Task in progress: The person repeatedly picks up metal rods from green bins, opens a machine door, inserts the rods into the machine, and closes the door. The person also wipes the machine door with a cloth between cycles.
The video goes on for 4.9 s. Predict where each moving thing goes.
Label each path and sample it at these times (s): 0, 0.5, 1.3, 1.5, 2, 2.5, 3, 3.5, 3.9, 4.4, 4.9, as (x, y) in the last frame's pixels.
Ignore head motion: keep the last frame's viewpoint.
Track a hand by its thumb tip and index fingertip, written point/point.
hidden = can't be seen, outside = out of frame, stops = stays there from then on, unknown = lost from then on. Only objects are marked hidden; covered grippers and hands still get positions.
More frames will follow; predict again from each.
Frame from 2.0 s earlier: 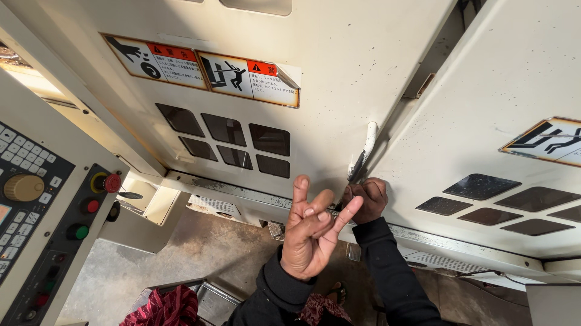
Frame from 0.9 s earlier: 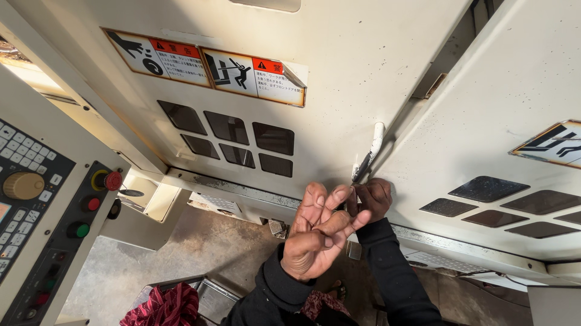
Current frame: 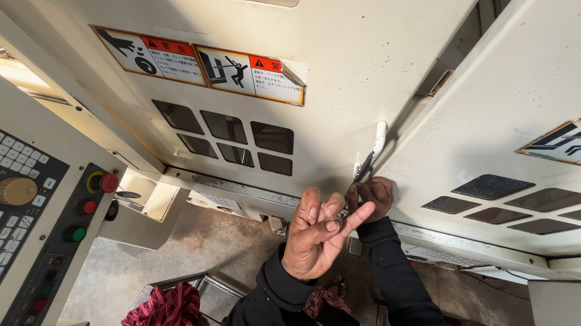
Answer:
left hand: (337, 227)/(313, 217) (325, 225)/(313, 190) (338, 215)/(330, 186) (330, 218)/(332, 177) (359, 208)/(351, 169) (366, 177)/(354, 155) (354, 164)/(350, 148) (346, 170)/(348, 168) (343, 165)/(344, 171) (337, 164)/(340, 170) (388, 308)/(390, 301)
right hand: (354, 185)/(355, 185) (353, 184)/(355, 185) (353, 187)/(355, 188) (348, 185)/(352, 190) (352, 197)/(353, 202) (348, 192)/(350, 189) (343, 213)/(347, 204) outside outside outside outside

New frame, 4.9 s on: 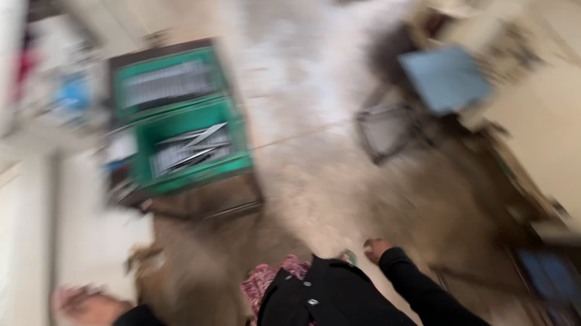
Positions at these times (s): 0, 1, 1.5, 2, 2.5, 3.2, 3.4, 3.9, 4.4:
left hand: (68, 294)/(63, 293) (449, 155)/(450, 156) (512, 164)/(512, 170) outside outside outside outside outside outside
right hand: (363, 252)/(363, 243) outside outside outside outside outside outside outside outside

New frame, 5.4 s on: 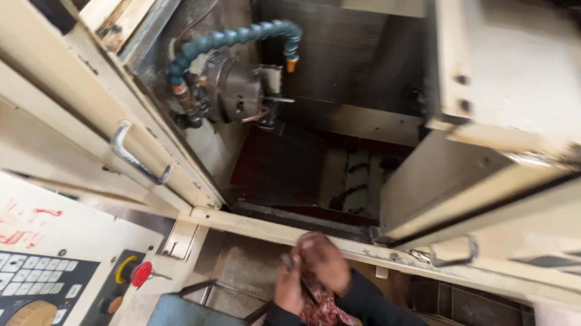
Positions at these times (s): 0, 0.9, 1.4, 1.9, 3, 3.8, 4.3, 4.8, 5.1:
plain steel rod: (289, 263) (253, 255) (287, 284) outside outside outside outside outside outside
plain steel rod: (310, 288) (260, 253) (295, 284) outside outside outside outside outside outside
machined steel rod: (280, 100) (309, 131) (392, 272) outside outside outside outside outside outside
left hand: (289, 253)/(297, 244) (249, 233)/(256, 231) (298, 261)/(304, 266) outside outside outside outside outside outside
right hand: (312, 250)/(306, 250) (333, 133)/(326, 135) (385, 284)/(385, 276) outside outside outside outside outside outside

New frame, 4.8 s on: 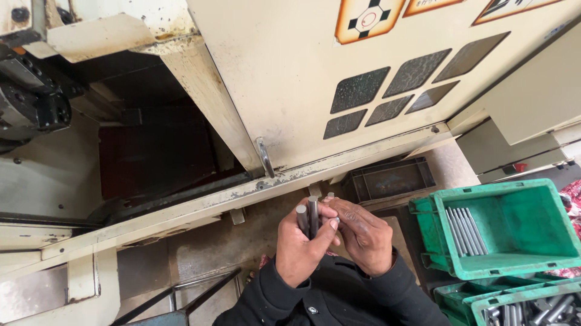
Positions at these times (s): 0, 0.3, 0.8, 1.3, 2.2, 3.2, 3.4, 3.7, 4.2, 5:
plain steel rod: (303, 222) (306, 228) (285, 249) (284, 244) (263, 234) (201, 239) (148, 217) (107, 205) (149, 232) (184, 237)
plain steel rod: (313, 217) (316, 222) (295, 245) (293, 240) (303, 184) (275, 145) (278, 145) (279, 145) stops
machined steel rod: (337, 222) (338, 225) (491, 192) hidden hidden hidden hidden hidden hidden hidden
left hand: (334, 222)/(332, 218) (334, 230)/(335, 221) (287, 223)/(301, 212) (286, 221)/(295, 208) (271, 211)/(281, 203) (194, 224)/(210, 222) (136, 211)/(148, 203) (90, 201)/(96, 193) (143, 225)/(155, 221) (178, 231)/(188, 226)
right hand: (334, 218)/(330, 203) (336, 221)/(331, 207) (480, 201)/(477, 196) (470, 200)/(469, 198) (307, 184)/(294, 188) (271, 139)/(272, 143) (271, 141)/(277, 142) (269, 142)/(278, 143) (271, 143)/(278, 143) (270, 144)/(275, 148)

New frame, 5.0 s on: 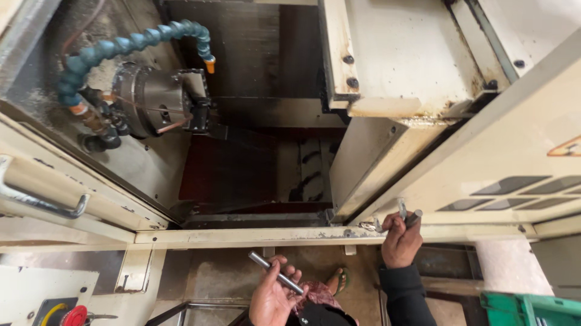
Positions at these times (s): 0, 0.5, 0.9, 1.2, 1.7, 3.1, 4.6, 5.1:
plain steel rod: (276, 273) (267, 273) (266, 276) (268, 276) (267, 276) (271, 274) (274, 271) (291, 262)
left hand: (274, 266)/(281, 263) (267, 267)/(273, 265) (263, 268)/(270, 267) (264, 269)/(272, 266) (265, 268)/(272, 266) (270, 265)/(277, 264) (273, 263)/(280, 262) (289, 258)/(294, 241)

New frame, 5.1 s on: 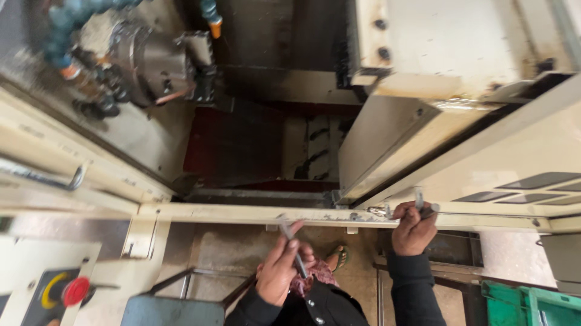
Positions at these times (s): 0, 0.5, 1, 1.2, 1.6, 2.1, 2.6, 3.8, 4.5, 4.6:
plain steel rod: (294, 246) (311, 236) (313, 246) (308, 245) (286, 230) (288, 224) (294, 225) (308, 221) (280, 231) (274, 231)
plain steel rod: (427, 211) (425, 211) (324, 224) (315, 240) (295, 225) (297, 218) (301, 220) (318, 220) (414, 229) (439, 223)
left hand: (293, 242)/(299, 225) (309, 236)/(322, 223) (310, 232)/(319, 220) (307, 231)/(313, 217) (277, 214)/(285, 201) (281, 208)/(285, 185) (286, 209)/(291, 187) (320, 225)/(326, 205) (286, 219)/(298, 208) (279, 219)/(289, 209)
right hand: (415, 206)/(409, 208) (416, 208)/(410, 209) (334, 238)/(331, 213) (323, 242)/(317, 213) (324, 248)/(323, 220) (328, 257)/(323, 230) (324, 264)/(324, 231) (322, 251)/(319, 236) (407, 220)/(400, 215) (423, 212)/(422, 204)

